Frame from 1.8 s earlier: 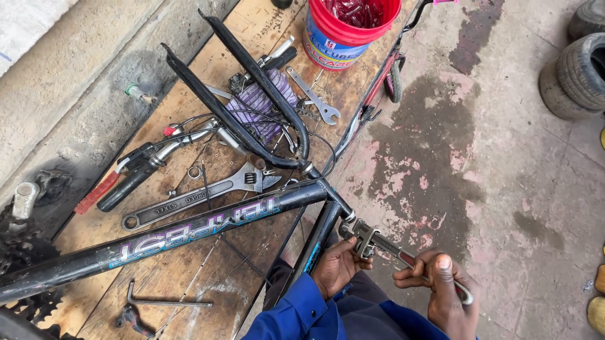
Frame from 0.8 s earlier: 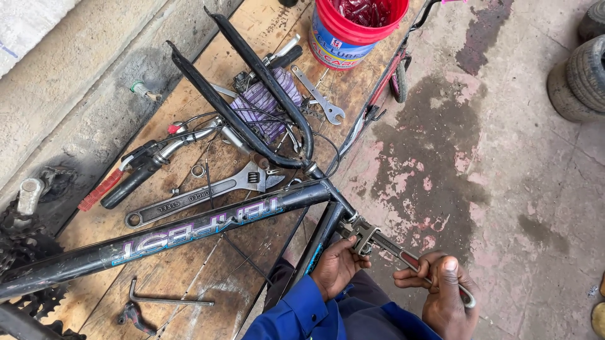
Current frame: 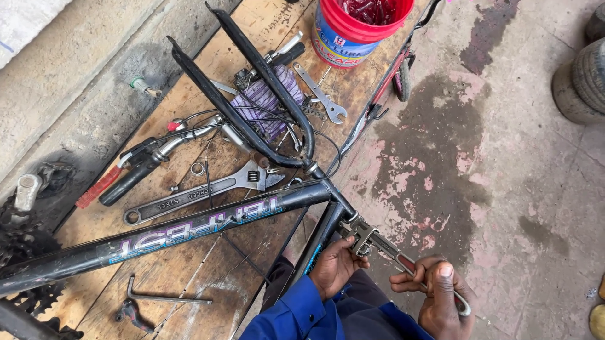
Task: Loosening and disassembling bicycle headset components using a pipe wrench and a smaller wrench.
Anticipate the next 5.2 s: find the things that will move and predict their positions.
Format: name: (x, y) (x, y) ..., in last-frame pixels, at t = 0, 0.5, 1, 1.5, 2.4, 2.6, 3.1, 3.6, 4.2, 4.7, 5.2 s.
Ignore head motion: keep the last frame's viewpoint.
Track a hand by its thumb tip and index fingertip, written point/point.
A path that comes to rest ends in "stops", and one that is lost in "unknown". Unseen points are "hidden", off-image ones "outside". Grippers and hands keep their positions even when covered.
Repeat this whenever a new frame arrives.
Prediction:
pipe wrench with red and silver handle: (396, 256) (400, 252) (398, 255) (398, 252) (402, 262) (401, 261) (404, 257) (409, 251) (404, 247) stops
left hand: (350, 237)/(355, 245) (351, 236)/(349, 246) (350, 231)/(368, 237) (345, 233)/(359, 234) (358, 241)/(363, 243) (354, 239)/(351, 245) (350, 235)/(357, 232) (352, 231)/(357, 236) (347, 235)/(347, 241) stops
right hand: (444, 265)/(414, 276) (449, 259)/(421, 273) (443, 262)/(413, 272) (449, 256)/(420, 268) (455, 269)/(424, 287) (453, 271)/(425, 289) (458, 269)/(428, 280) (466, 254)/(432, 275) (461, 245)/(430, 266) (452, 242)/(427, 262) (453, 240)/(425, 261)

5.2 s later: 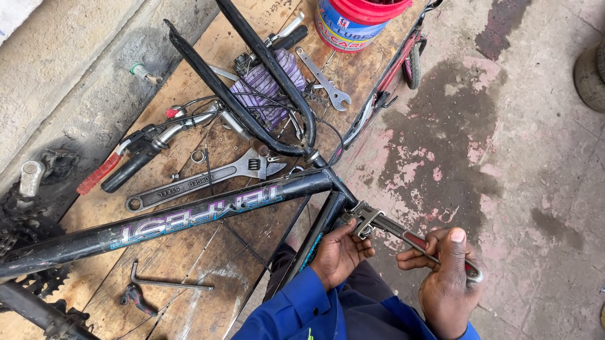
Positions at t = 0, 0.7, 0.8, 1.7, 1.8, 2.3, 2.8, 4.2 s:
pipe wrench with red and silver handle: (405, 236) (406, 237) (407, 237) (403, 236) (403, 236) (402, 238) (410, 234) (416, 229)
left hand: (353, 220)/(354, 233) (348, 219)/(365, 217) (352, 223)/(360, 230) (353, 218)/(363, 225) (354, 219)/(361, 229) (352, 219)/(356, 232) (354, 223)/(366, 246) (335, 203)/(353, 193)
right hand: (457, 232)/(428, 253) (459, 233)/(430, 255) (461, 234)/(431, 255) (456, 234)/(426, 256) (453, 234)/(424, 254) (451, 234)/(422, 256) (464, 229)/(435, 253) (474, 218)/(443, 243)

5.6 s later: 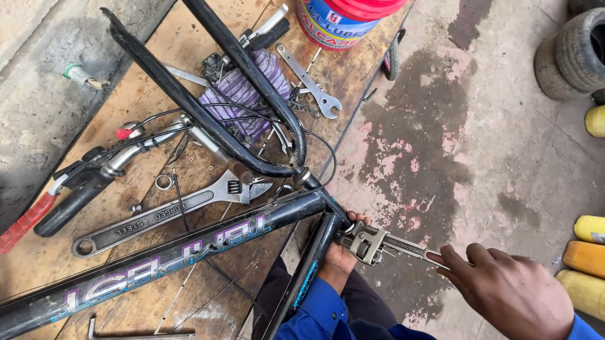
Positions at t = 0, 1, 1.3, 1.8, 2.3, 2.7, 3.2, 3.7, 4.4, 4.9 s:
pipe wrench with red and silver handle: (423, 253) (411, 280) (407, 290) (410, 288) (418, 278) (421, 274) (424, 267) (414, 286) (419, 280) (429, 278)
left hand: (336, 216)/(349, 213) (350, 216)/(354, 211) (347, 214)/(360, 209) (342, 213)/(361, 213) (348, 215)/(364, 213) (346, 218)/(363, 213) (346, 217)/(364, 213) (349, 215)/(363, 213) (359, 212)/(367, 214) (331, 217)/(344, 206)
right hand: (445, 278)/(452, 251) (435, 310)/(434, 278) (429, 322)/(421, 286) (428, 323)/(426, 282) (437, 313)/(434, 269) (446, 306)/(440, 269) (443, 296)/(438, 260) (433, 314)/(426, 285) (433, 303)/(427, 273) (457, 308)/(448, 276)

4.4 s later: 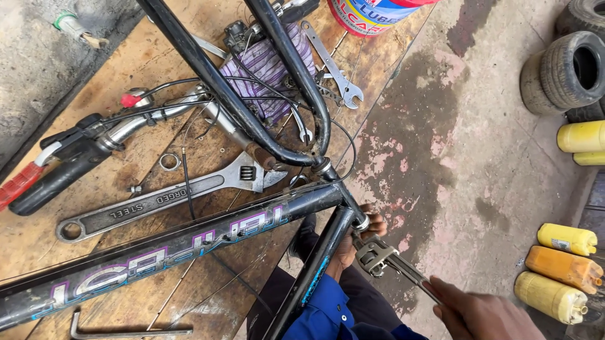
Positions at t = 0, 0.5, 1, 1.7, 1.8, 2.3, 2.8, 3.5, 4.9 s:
pipe wrench with red and silver handle: (421, 282) (431, 281) (441, 270) (440, 270) (440, 269) (444, 268) (447, 262) (449, 252) (449, 237)
left hand: (363, 211)/(371, 213) (333, 215)/(348, 203) (346, 213)/(363, 211) (350, 213)/(367, 214) (349, 214)/(366, 215) (348, 215)/(363, 216) (349, 215)/(362, 217) (349, 211)/(364, 213) (350, 210)/(365, 211)
right hand: (435, 307)/(428, 276) (459, 312)/(451, 280) (463, 298)/(457, 269) (452, 299)/(451, 261) (452, 298)/(452, 261) (459, 293)/(456, 255) (462, 285)/(459, 251) (463, 275)/(458, 247) (464, 260)/(456, 227)

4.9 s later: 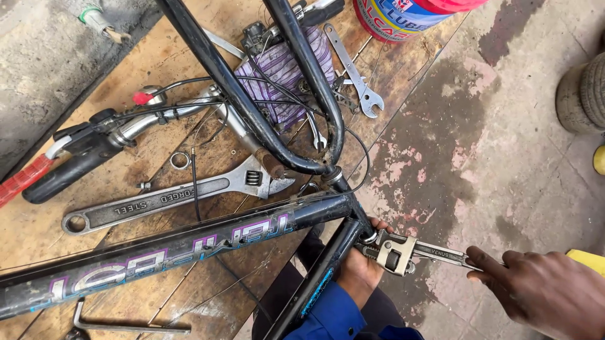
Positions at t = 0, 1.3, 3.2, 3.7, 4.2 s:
pipe wrench with red and silver handle: (463, 259) (438, 299) hidden hidden hidden
left hand: (359, 220)/(375, 222) (347, 224)/(366, 219) (354, 227)/(373, 229) (335, 233)/(351, 234) (320, 239)/(335, 240)
right hand: (479, 286)/(472, 249) (481, 334)/(458, 296) unknown

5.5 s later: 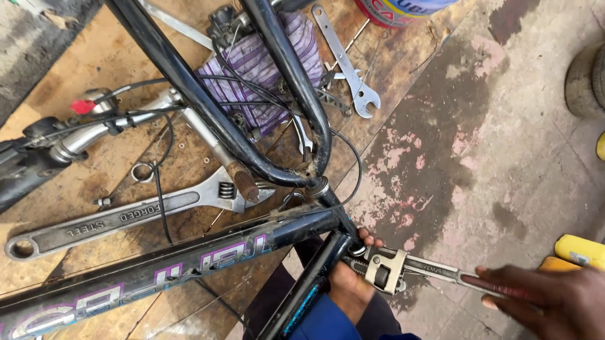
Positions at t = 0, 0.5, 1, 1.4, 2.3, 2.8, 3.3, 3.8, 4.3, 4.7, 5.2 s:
pipe wrench with red and silver handle: (458, 276) (466, 309) outside (224, 314) (178, 285) stops
small metal headset nut: (360, 258) (353, 257) (348, 309) outside outside (277, 327) (259, 339) outside outside outside outside
left hand: (335, 237)/(360, 237) (338, 242)/(361, 241) (382, 331)/(370, 321) outside/(112, 337) outside/(116, 327) (274, 339)/(280, 327) outside/(255, 335) outside outside outside outside

